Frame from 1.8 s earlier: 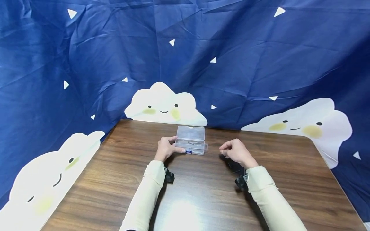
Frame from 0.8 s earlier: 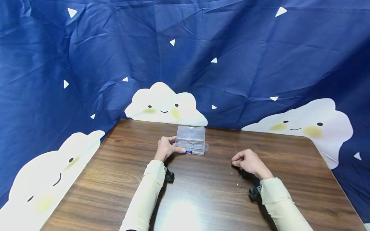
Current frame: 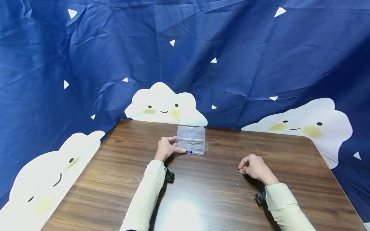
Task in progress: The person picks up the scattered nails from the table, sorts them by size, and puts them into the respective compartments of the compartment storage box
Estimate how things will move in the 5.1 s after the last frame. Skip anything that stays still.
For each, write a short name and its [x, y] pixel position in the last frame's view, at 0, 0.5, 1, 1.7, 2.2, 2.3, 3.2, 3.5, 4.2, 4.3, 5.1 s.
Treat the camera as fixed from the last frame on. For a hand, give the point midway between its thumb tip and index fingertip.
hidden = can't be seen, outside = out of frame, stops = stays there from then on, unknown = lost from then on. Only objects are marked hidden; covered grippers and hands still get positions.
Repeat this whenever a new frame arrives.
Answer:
long silver nail: [236, 171] [234, 168] [230, 159] [221, 157] [215, 153] [213, 152] [203, 147] [200, 147] [195, 147] [196, 147] hidden
right hand: [244, 171] [247, 168] [239, 159] [228, 156] [224, 151] [223, 151] [211, 147] [207, 147] [204, 147] [204, 147] [212, 148]

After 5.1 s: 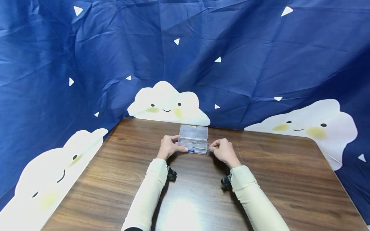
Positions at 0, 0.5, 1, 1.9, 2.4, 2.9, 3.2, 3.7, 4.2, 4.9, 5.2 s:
long silver nail: hidden hidden hidden [244, 175] [244, 175] [245, 174] [247, 169] [248, 161] [242, 157] [232, 153] [226, 152]
right hand: [214, 148] [223, 153] [233, 157] [246, 164] [252, 169] [254, 176] [257, 176] [258, 168] [252, 159] [242, 154] [236, 152]

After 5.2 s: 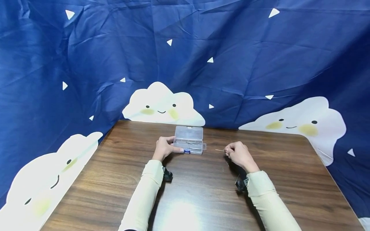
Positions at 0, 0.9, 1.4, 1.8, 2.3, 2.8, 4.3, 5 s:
long silver nail: [221, 151] [208, 147] [202, 146] [200, 145] [195, 145] [193, 146] hidden hidden
right hand: [231, 151] [217, 147] [211, 146] [208, 145] [204, 146] [203, 147] [218, 152] [227, 156]

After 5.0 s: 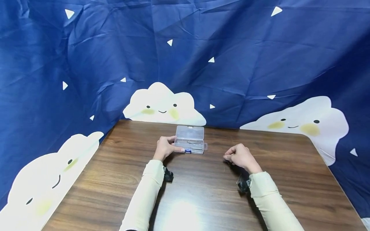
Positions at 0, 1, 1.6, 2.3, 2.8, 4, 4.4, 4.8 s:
short silver nail: hidden [229, 165] [231, 164] [227, 158] [223, 154] [213, 149] [208, 149] [204, 148]
right hand: [228, 156] [235, 164] [241, 164] [233, 156] [228, 152] [219, 147] [214, 147] [209, 147]

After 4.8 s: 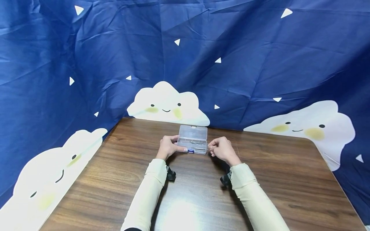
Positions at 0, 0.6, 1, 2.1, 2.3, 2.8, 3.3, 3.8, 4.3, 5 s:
short silver nail: [208, 148] [202, 147] [198, 146] [188, 144] [186, 145] hidden hidden hidden hidden hidden
right hand: [213, 147] [208, 147] [204, 146] [192, 145] [191, 145] [196, 146] [201, 149] [208, 151] [217, 155] [227, 159]

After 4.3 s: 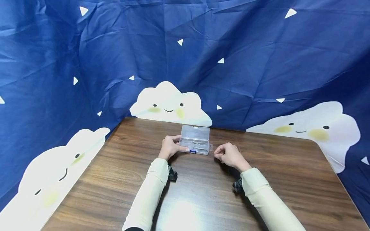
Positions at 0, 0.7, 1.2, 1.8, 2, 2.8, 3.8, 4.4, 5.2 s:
short silver nail: hidden hidden [233, 164] [234, 165] [236, 165] [230, 159] [214, 152] [207, 149] [197, 147]
right hand: [219, 155] [229, 159] [236, 164] [238, 167] [240, 166] [235, 159] [221, 152] [212, 148] [202, 147]

